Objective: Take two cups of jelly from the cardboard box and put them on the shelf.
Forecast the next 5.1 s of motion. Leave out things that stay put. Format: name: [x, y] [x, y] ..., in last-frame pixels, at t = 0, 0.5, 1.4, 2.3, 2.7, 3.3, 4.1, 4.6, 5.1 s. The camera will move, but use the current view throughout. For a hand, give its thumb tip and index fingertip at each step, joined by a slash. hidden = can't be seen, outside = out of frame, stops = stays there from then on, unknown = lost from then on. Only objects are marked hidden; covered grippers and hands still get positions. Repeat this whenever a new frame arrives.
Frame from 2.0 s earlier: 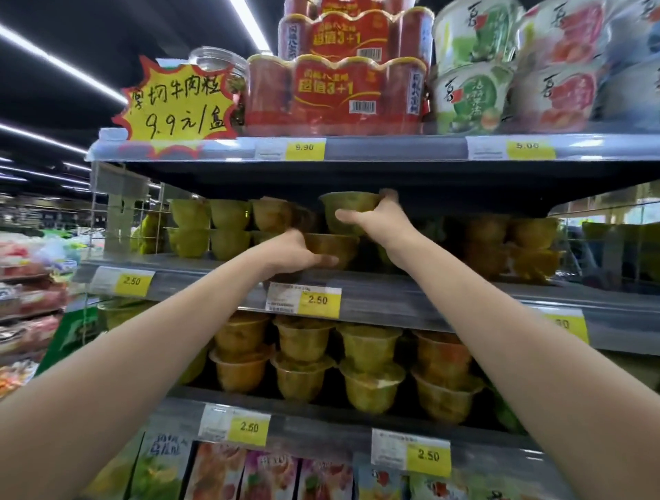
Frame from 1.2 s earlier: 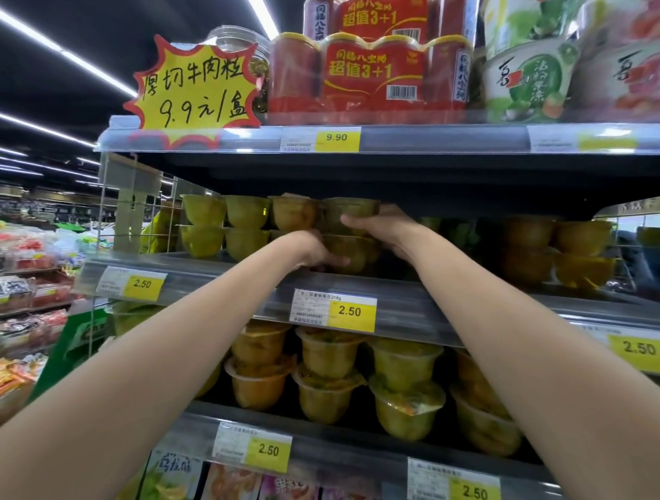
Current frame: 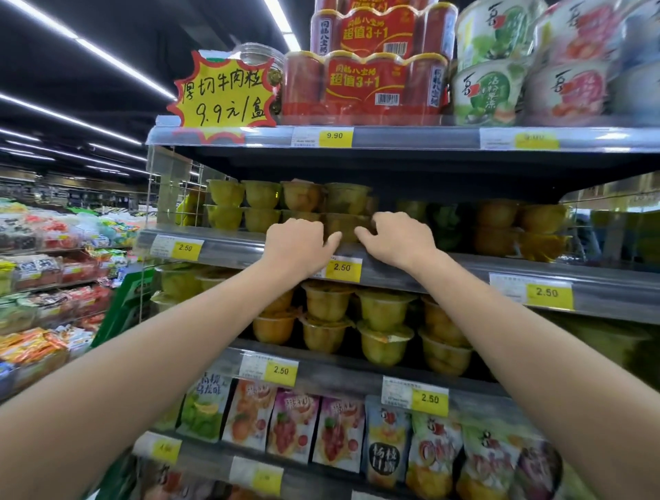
left hand: [340, 226]/[313, 239] [336, 396]/[300, 370] unknown
right hand: [357, 222]/[374, 233] [370, 378]/[384, 355] unknown

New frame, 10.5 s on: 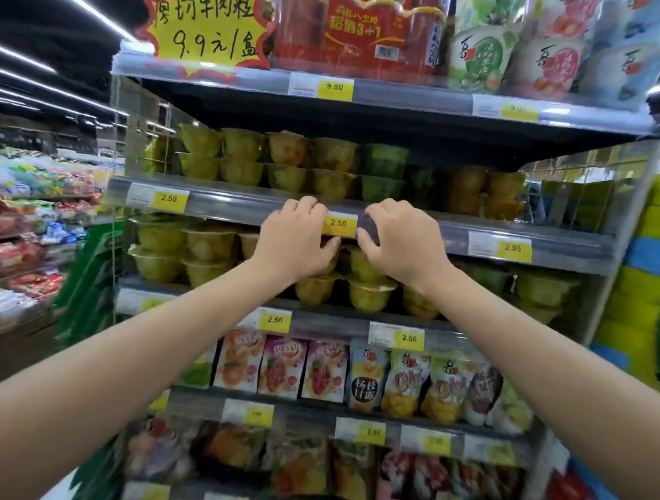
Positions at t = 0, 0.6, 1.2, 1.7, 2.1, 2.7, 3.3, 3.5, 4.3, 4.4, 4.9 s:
left hand: [340, 236]/[321, 212] outside/[238, 489] unknown
right hand: [357, 225]/[370, 216] outside/[299, 487] unknown

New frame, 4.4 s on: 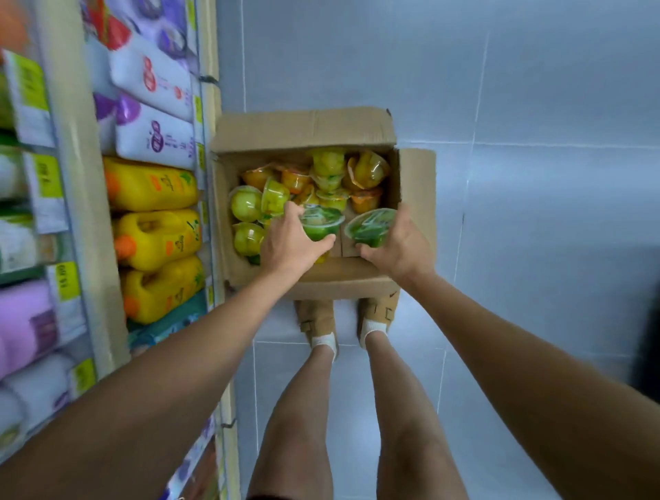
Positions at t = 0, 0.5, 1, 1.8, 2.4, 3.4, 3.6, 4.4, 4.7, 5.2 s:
green jelly cup: [321, 222] [479, 341] hidden hidden hidden hidden hidden hidden hidden hidden
green jelly cup: [371, 227] outside hidden hidden hidden hidden hidden hidden hidden hidden
left hand: [334, 233]/[302, 213] [516, 445]/[415, 240] unknown
right hand: [357, 243]/[393, 207] [609, 486]/outside unknown

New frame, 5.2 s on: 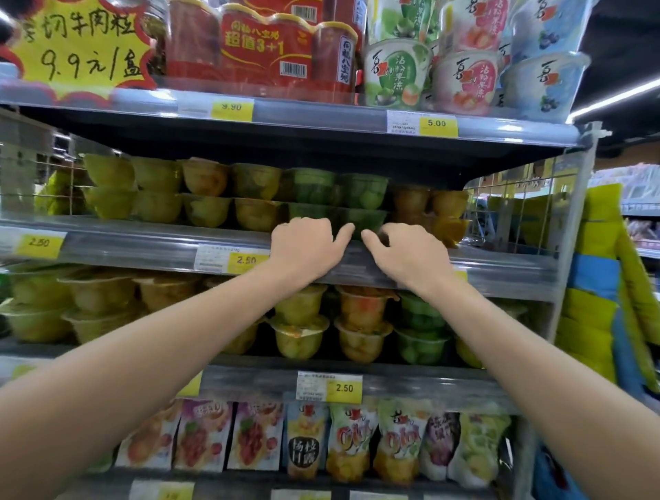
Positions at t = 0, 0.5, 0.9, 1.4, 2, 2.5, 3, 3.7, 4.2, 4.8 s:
left hand: [351, 223]/[321, 239] [321, 330]/[300, 278] outside unknown
right hand: [365, 229]/[382, 249] [356, 321]/[367, 295] outside unknown

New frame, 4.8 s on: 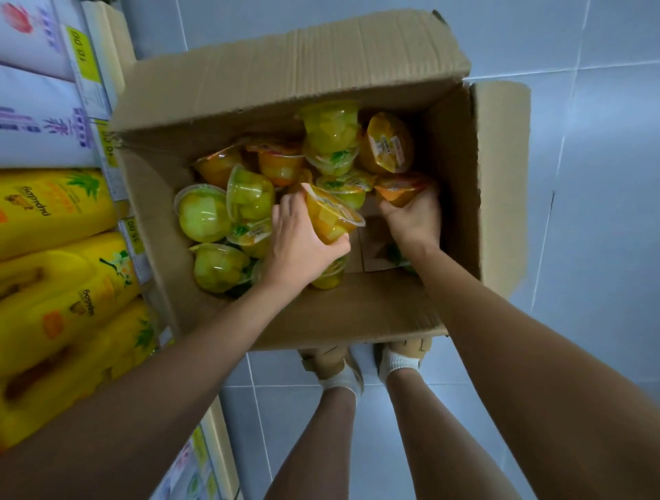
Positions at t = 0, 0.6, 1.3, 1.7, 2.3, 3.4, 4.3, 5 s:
yellow-orange jelly cup: [330, 213] [276, 344] hidden hidden hidden hidden hidden hidden
orange jelly cup: [401, 191] [568, 390] hidden hidden hidden hidden hidden hidden
left hand: [345, 233]/[303, 191] [350, 360]/[225, 198] unknown
right hand: [380, 197]/[410, 181] [480, 395]/[591, 334] unknown

